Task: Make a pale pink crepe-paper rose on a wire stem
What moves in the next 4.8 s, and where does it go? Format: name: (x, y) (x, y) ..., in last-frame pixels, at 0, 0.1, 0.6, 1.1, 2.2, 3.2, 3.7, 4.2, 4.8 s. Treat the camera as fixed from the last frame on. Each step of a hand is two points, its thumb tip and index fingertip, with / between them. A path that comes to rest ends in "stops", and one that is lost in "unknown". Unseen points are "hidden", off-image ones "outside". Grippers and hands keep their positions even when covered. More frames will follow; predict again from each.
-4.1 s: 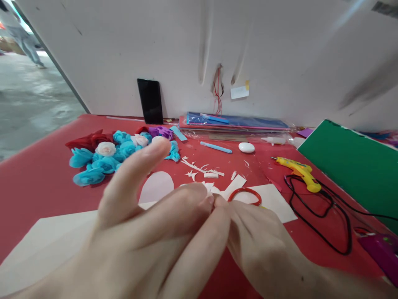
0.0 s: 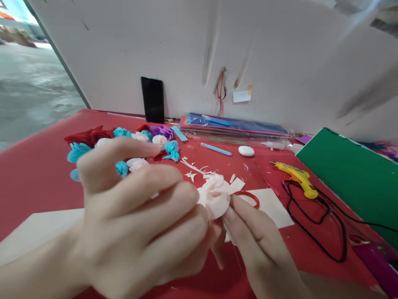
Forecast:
pale pink crepe-paper rose on a wire stem: (215, 199) (215, 200) (212, 199) (217, 195) (220, 204) (226, 203) (224, 201) (222, 205) (220, 205)
right hand: (215, 204)/(220, 251) (218, 208)/(224, 249) (220, 213)/(219, 246) (217, 201)/(212, 234) (221, 230)/(207, 225) (227, 217)/(224, 245) (223, 204)/(225, 262) (221, 207)/(227, 257) (220, 206)/(225, 250)

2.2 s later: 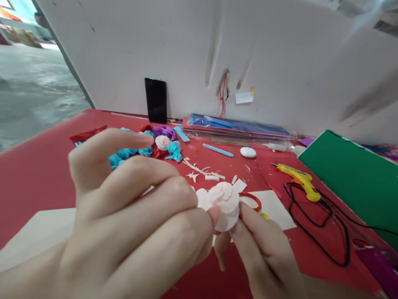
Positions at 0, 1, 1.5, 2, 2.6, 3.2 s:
left hand: (204, 226)/(195, 227) (211, 210)/(207, 220) (219, 205)/(217, 211) (206, 200)/(210, 217) (200, 195)/(203, 213) (202, 188)/(209, 206)
right hand: (225, 232)/(210, 227) (230, 218)/(227, 247) (227, 206)/(228, 264) (225, 209)/(230, 259) (224, 208)/(229, 252) (224, 207)/(228, 251)

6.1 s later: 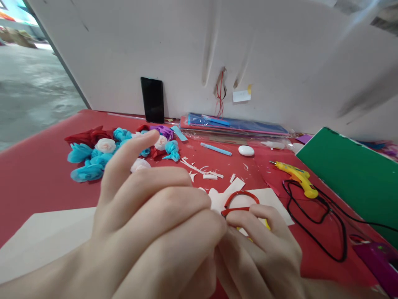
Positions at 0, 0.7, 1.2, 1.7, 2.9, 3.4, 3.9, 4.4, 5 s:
pale pink crepe-paper rose on a wire stem: hidden hidden (200, 211) (207, 220) (209, 217) (210, 198) (212, 204) (210, 203) (212, 184)
left hand: (191, 221)/(213, 234) (194, 223)/(231, 231) unknown
right hand: (213, 231)/(211, 238) (230, 239)/(204, 224) (227, 219)/(211, 227) (212, 222)/(223, 247) (214, 229)/(225, 252) (212, 199)/(220, 227) (212, 205)/(208, 226) (210, 205)/(213, 224) (214, 189)/(216, 222)

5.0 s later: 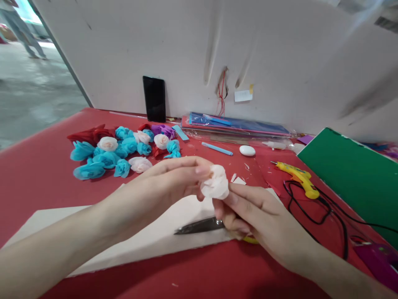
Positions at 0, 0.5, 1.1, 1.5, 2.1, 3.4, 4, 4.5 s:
pale pink crepe-paper rose on a wire stem: (215, 183) (217, 171) (210, 188) (211, 190) (219, 198) hidden hidden hidden
left hand: (210, 170)/(215, 198) (211, 180)/(211, 158) (206, 190)/(212, 186) (203, 191)/(217, 184) (201, 196)/(219, 194) (209, 193)/(211, 189) (211, 205)/(216, 219) (207, 217)/(221, 206)
right hand: (216, 188)/(219, 221) (219, 180)/(223, 211) (213, 200)/(217, 232) (215, 209)/(234, 245) (226, 214)/(219, 241) (227, 207)/(215, 214) (240, 204)/(225, 220) (241, 219)/(223, 224)

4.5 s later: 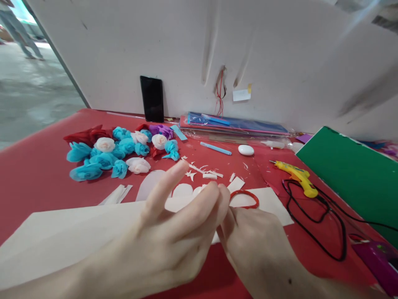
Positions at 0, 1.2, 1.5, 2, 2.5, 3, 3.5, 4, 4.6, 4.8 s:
pale pink crepe-paper rose on a wire stem: hidden hidden (215, 196) (218, 181) (236, 200) (220, 199) (213, 176) (217, 181) stops
left hand: (204, 217)/(218, 207) (198, 216)/(211, 203) (191, 196)/(204, 193) (183, 171)/(200, 162) (212, 196)/(230, 193) (219, 198)/(224, 210) (213, 188)/(215, 205) (217, 189)/(218, 202) (221, 192)/(219, 223) (225, 198)/(215, 218)
right hand: (239, 219)/(221, 224) (231, 210)/(219, 211) (236, 206)/(221, 202) (229, 185)/(220, 206) (220, 196)/(215, 213) (216, 200)/(226, 227) (210, 194)/(196, 218) (218, 196)/(206, 213) (215, 201)/(220, 232) (217, 202)/(223, 233)

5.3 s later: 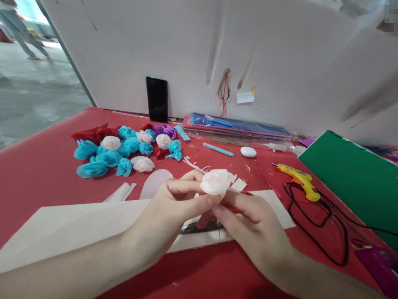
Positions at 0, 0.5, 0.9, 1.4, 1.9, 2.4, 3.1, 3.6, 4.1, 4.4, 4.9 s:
pale pink crepe-paper rose on a wire stem: (217, 183) (220, 183) (222, 183) (223, 188) (222, 183) (228, 174) (217, 189) (223, 195) (226, 199) (229, 198) (228, 201)
left hand: (227, 195)/(219, 215) (227, 198)/(225, 226) (226, 197)/(227, 241) (230, 196)/(222, 233) (220, 194)/(226, 219) (217, 189)/(200, 196) (201, 190)/(213, 178) (196, 196)/(217, 187) (200, 197)/(216, 190) (209, 206)/(227, 189) (196, 202)/(227, 186)
right hand: (208, 207)/(202, 229) (220, 201)/(222, 238) (219, 200)/(223, 237) (217, 206)/(208, 230) (208, 202)/(203, 199) (228, 192)/(229, 205) (213, 204)/(206, 239) (212, 211)/(207, 241) (210, 217)/(203, 247) (215, 212)/(206, 243) (207, 220)/(197, 244)

